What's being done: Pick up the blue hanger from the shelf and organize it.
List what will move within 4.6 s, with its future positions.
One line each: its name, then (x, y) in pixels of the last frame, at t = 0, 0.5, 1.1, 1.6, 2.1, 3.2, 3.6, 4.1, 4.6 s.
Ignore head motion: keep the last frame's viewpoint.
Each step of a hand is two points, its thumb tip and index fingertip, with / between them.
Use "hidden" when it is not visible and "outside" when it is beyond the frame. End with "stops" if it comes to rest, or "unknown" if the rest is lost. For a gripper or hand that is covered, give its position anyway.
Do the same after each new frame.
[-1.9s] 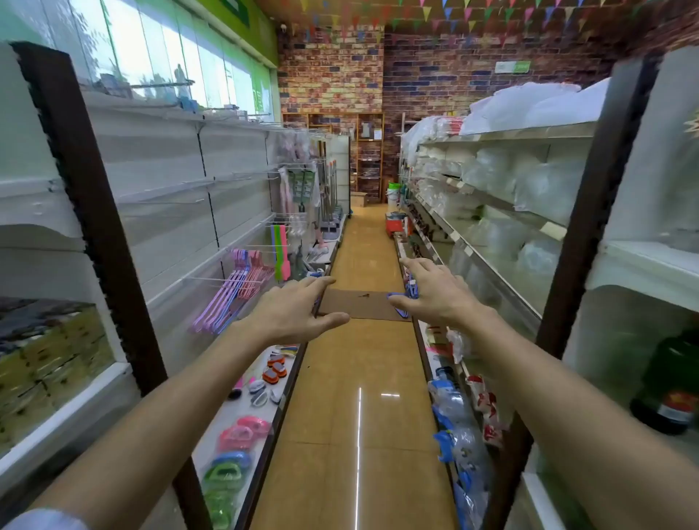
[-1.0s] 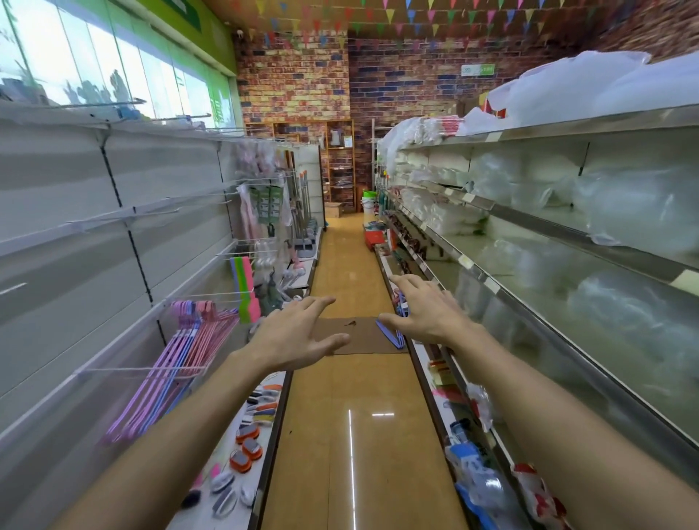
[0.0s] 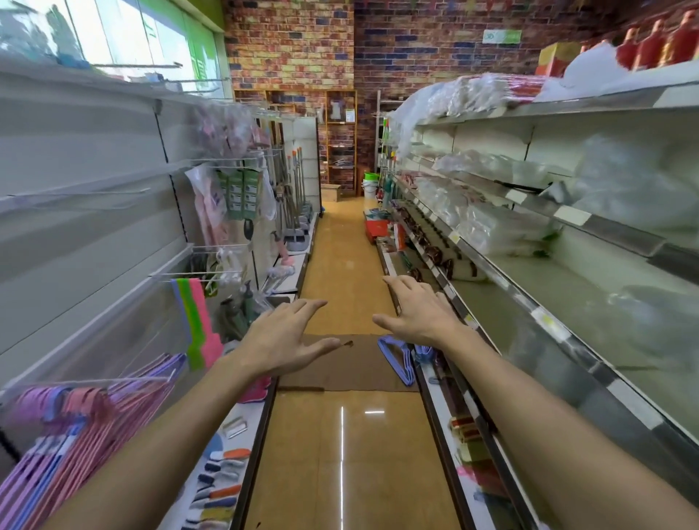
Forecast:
left hand: (343, 338)/(328, 294) (335, 263)/(329, 241) (353, 223)/(347, 212) (351, 216)/(345, 208) (353, 223)/(350, 218) (363, 294)/(360, 290) (363, 320)/(361, 314) (375, 325)/(376, 320) (398, 329)/(400, 326)
right hand: (373, 314)/(385, 273) (357, 254)/(368, 232) (368, 217)/(376, 203) (364, 211)/(371, 201) (367, 224)/(375, 216) (378, 293)/(385, 284) (378, 318)/(383, 310) (394, 327)/(400, 320) (427, 334)/(436, 334)

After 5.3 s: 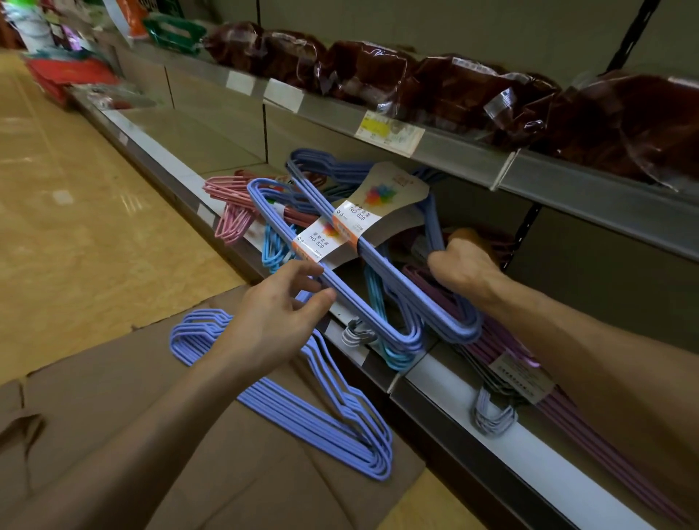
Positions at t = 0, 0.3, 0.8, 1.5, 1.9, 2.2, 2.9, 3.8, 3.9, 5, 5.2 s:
blue hanger bundle with paper label: (379, 226) (358, 227) (226, 288) outside outside outside outside hidden hidden hidden hidden
left hand: (334, 284)/(328, 265) (315, 275)/(307, 261) (122, 245)/(132, 271) outside outside outside outside unknown
right hand: (438, 261)/(440, 268) (412, 262)/(412, 279) (305, 313)/(313, 328) (7, 377)/(60, 374) (33, 403)/(54, 379) (18, 430)/(41, 413) outside unknown

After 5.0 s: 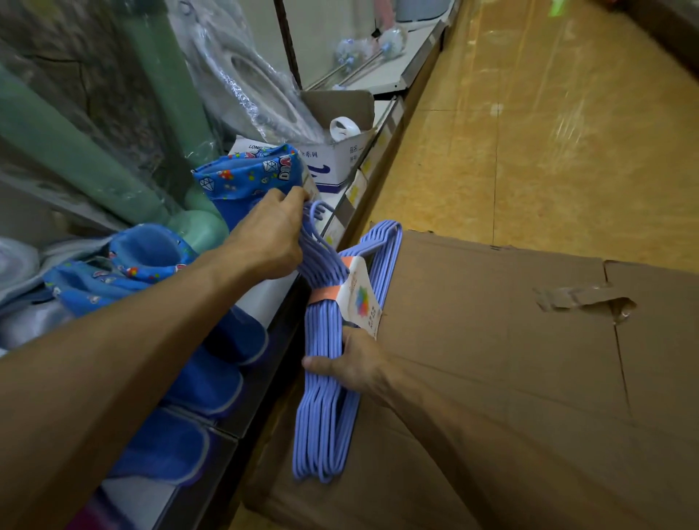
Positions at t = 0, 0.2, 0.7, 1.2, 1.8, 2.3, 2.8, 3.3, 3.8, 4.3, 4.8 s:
left hand: (291, 240)/(306, 198) (303, 237)/(310, 197) (467, 247)/(492, 215) outside outside outside outside outside outside outside outside
right hand: (300, 361)/(319, 345) (311, 359)/(328, 344) (507, 371)/(502, 361) outside unknown

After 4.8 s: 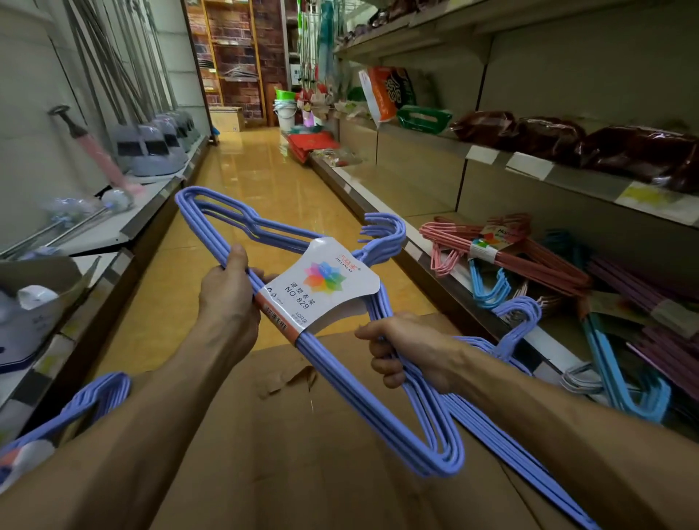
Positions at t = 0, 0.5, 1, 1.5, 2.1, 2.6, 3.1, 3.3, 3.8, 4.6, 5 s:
blue hanger bundle with paper label: (322, 303) (333, 338) (307, 384) (304, 384) (282, 414) (184, 470) (74, 515) (64, 523) (51, 528) (69, 520) (69, 520)
left hand: (238, 247)/(251, 266) (256, 231)/(258, 228) (347, 268)/(331, 253) (288, 271)/(291, 260) (276, 282)/(285, 298) (133, 338)/(137, 330) outside outside outside (287, 273)/(296, 265) (378, 283)/(386, 279)
right hand: (363, 336)/(376, 336) (371, 343)/(380, 330) (299, 382)/(321, 375) (287, 402)/(285, 386) (257, 456)/(256, 429) (145, 515)/(153, 496) outside outside outside (353, 416)/(349, 418) (497, 390)/(496, 395)

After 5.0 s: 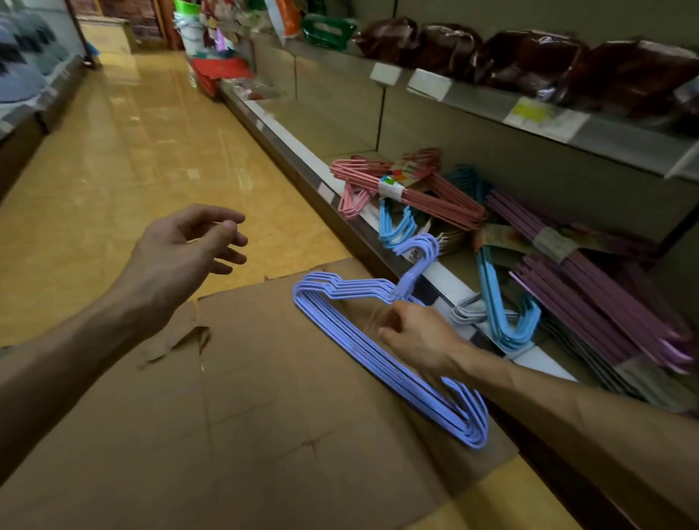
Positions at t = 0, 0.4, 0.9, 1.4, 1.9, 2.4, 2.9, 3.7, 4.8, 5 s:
blue hanger bundle without label: (391, 341) (391, 341) (393, 340) (354, 339) (211, 356) (115, 389) (76, 413) outside outside outside
left hand: (228, 219)/(243, 216) (286, 238)/(297, 230) (329, 259)/(338, 255) (334, 261)/(330, 255) (235, 207)/(231, 236) (64, 189)/(91, 218) (52, 203)/(91, 236) outside outside outside
right hand: (383, 330)/(384, 334) (423, 342)/(448, 354) (420, 357)/(432, 355) (379, 354)/(387, 345) (226, 383)/(259, 370) (91, 437)/(133, 392) (46, 418)/(57, 408) outside outside outside

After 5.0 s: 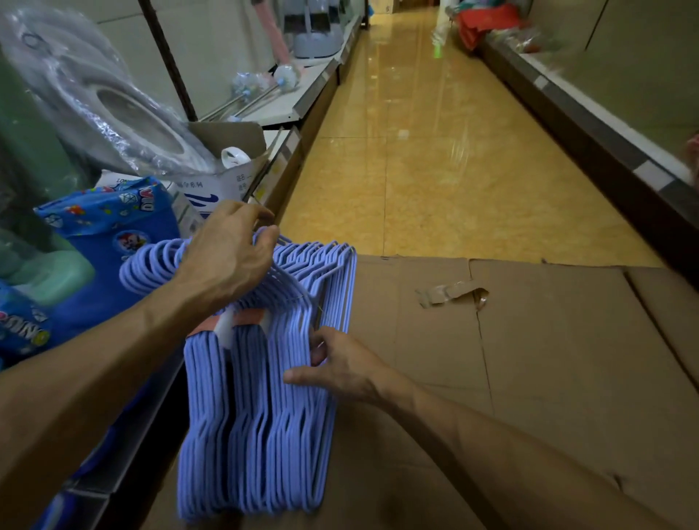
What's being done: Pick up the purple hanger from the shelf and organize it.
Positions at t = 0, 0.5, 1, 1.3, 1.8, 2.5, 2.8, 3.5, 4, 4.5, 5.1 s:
blue hanger bundle without label: (297, 355) (331, 363) stops
purple hanger bundle with colorful label: outside outside outside outside outside outside outside outside outside outside (576, 201)
left hand: (275, 221)/(273, 213) (481, 206)/(490, 199) outside outside outside outside outside outside outside (626, 93)/(588, 121) (501, 103)/(487, 117)
right hand: (282, 374)/(301, 350) (460, 388)/(456, 370) outside outside outside outside outside outside outside outside (607, 287)/(660, 296)

